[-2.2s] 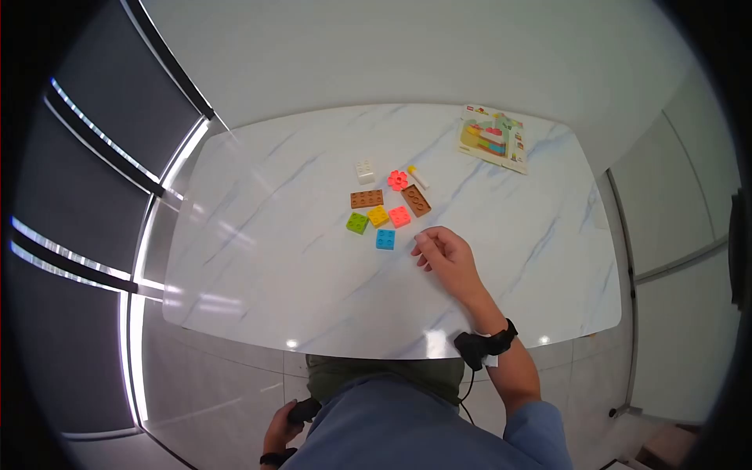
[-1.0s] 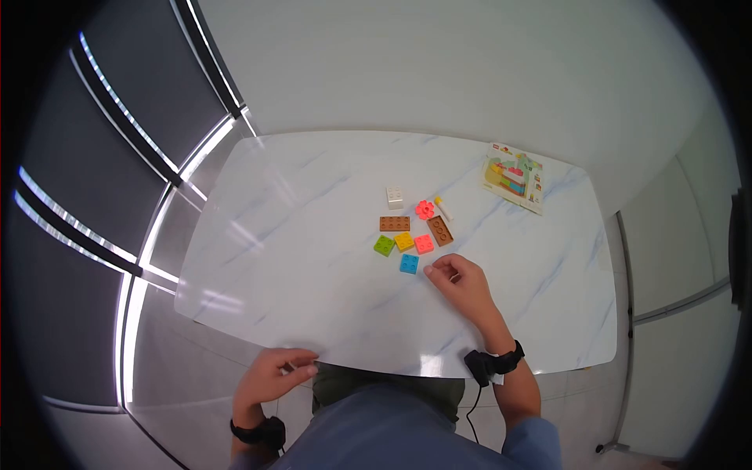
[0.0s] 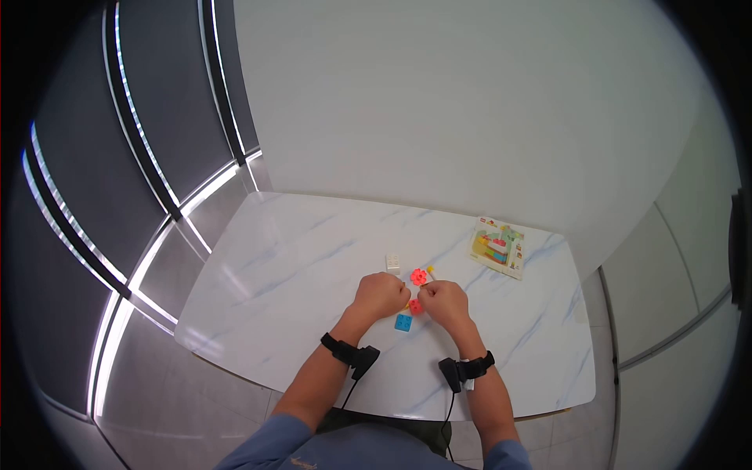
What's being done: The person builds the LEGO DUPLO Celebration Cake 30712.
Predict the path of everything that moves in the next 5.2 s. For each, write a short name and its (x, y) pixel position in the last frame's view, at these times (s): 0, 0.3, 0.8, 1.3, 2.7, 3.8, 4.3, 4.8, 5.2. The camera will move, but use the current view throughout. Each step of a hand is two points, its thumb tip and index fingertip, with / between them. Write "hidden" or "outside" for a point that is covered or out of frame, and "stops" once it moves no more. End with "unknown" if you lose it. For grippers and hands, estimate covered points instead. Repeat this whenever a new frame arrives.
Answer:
white square brick: (392, 263) (392, 263) (392, 263) (392, 263) hidden (384, 273) (369, 284) stops
white candle piece with yellow flame: (432, 275) (432, 275) (432, 275) (432, 275) (432, 275) (455, 279) (458, 285) stops
left hand: (402, 290)/(395, 297) (404, 287)/(394, 295) (404, 289)/(397, 295) (405, 289)/(396, 297) (398, 273)/(398, 273) (378, 270)/(383, 261) (362, 282)/(375, 271) (354, 291)/(371, 277) (360, 295)/(360, 280)
right hand: (423, 291)/(430, 301) (428, 290)/(432, 298) (426, 290)/(432, 300) (427, 292)/(434, 301) (447, 278)/(451, 286) (454, 286)/(456, 282) (452, 292)/(454, 290) stops

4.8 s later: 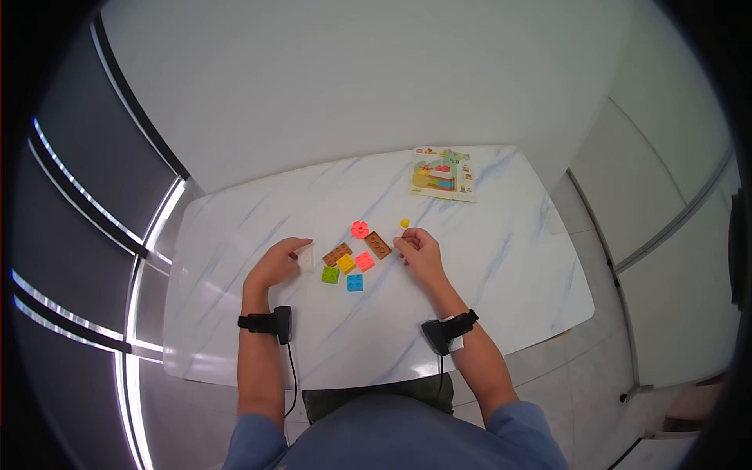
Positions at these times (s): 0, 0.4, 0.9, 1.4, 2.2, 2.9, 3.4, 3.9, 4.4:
white square brick: (305, 256) (305, 259) (363, 272) (363, 275) (366, 277) (363, 276) (287, 224) (278, 228) (274, 232)
white candle piece with yellow flame: (401, 230) (402, 232) (384, 249) (379, 258) (380, 263) (375, 262) (279, 218) (272, 221) (268, 222)
left hand: (295, 266)/(308, 247) (300, 269)/(297, 254) (366, 283)/(361, 266) (369, 283)/(363, 268) (368, 286)/(364, 266) (365, 284)/(361, 264) (287, 233)/(278, 223) (275, 235)/(267, 226) (305, 250)/(301, 260)
right hand: (396, 239)/(400, 238) (396, 240)/(400, 236) (380, 258)/(379, 246) (376, 269)/(377, 260) (378, 272)/(380, 263) (373, 272)/(378, 266) (384, 249)/(392, 257) (391, 245)/(402, 259) (396, 252)/(407, 262)

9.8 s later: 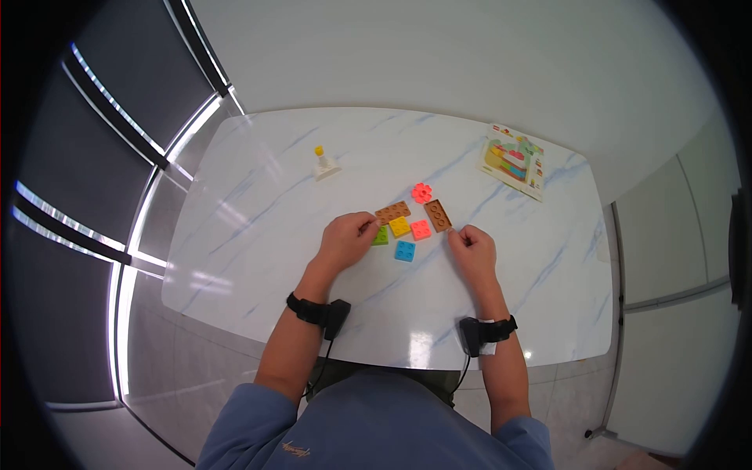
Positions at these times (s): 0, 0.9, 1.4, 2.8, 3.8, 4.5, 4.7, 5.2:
brown rectangular plate: (437, 216) (439, 217) (442, 221) (418, 260) (417, 268) (415, 269) (416, 268) hidden
blue square brick: (404, 250) (404, 250) (407, 252) (403, 253) (404, 265) stops
pink square brick: (421, 229) (421, 229) (421, 229) (421, 229) (421, 229) (431, 236) (432, 249) (422, 264)
left hand: (377, 224)/(375, 225) (378, 227)/(374, 225) (401, 264)/(407, 245) (405, 267)/(405, 247) (400, 276)/(406, 260) stops
right hand: (452, 233)/(462, 247) (440, 234)/(454, 223) (447, 237)/(457, 224) (430, 256)/(435, 266) (428, 248)/(433, 228) (428, 243)/(437, 229) (426, 253)/(436, 240) (420, 276)/(422, 258)

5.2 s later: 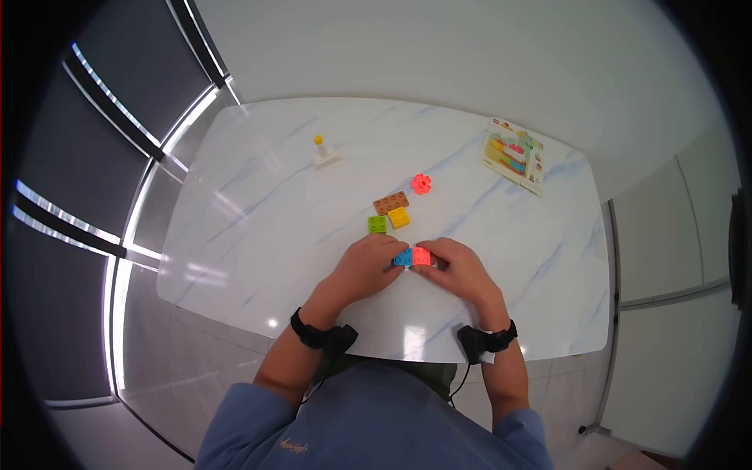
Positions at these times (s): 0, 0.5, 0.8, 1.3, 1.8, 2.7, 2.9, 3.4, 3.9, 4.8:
brown rectangular plate: (391, 202) (391, 202) (391, 202) (391, 202) (391, 202) (393, 203) (406, 216) (418, 247) (418, 249) (415, 253)
green square brick: (377, 224) (377, 224) (376, 226) (399, 255) (400, 256) (405, 265) (405, 265) (405, 265) hidden hidden
yellow square brick: (398, 217) (398, 217) (398, 217) (405, 220) (426, 256) stops
left hand: (400, 268)/(406, 249) (393, 260)/(396, 240) (372, 236)/(375, 217) (390, 265)/(395, 244) (394, 266)/(400, 248) (390, 214)/(386, 201) (397, 225)/(399, 214) (410, 243)/(412, 235) (418, 258)/(414, 241) (411, 262)/(414, 240)
right hand: (419, 268)/(421, 250) (417, 269)/(419, 250) (419, 242)/(421, 223) (410, 231)/(409, 210) (428, 269)/(429, 248) (421, 268)/(426, 245) (434, 252)/(440, 225) (436, 247)/(435, 234) (435, 245)/(436, 238) (431, 249)/(433, 242)

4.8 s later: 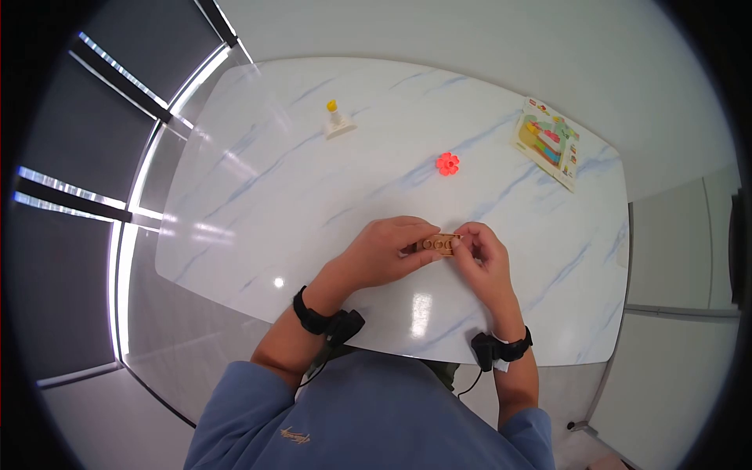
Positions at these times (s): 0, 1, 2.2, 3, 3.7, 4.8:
pink flower piece: (447, 164) (447, 164) (447, 164) (447, 164) (447, 164) (464, 189)
brown rectangular plate: (437, 244) (439, 241) (436, 247) (436, 247) (431, 245) (422, 222)
left hand: (433, 257)/(438, 232) (434, 251)/(441, 226) (426, 258)/(438, 239) (425, 256)/(435, 243) (422, 253)/(425, 244) (415, 232)/(420, 212)
right hand: (455, 242)/(458, 234) (461, 240)/(462, 229) (452, 248)/(461, 249) (450, 249)/(450, 234) (459, 226)/(457, 213) (470, 198)/(464, 197)

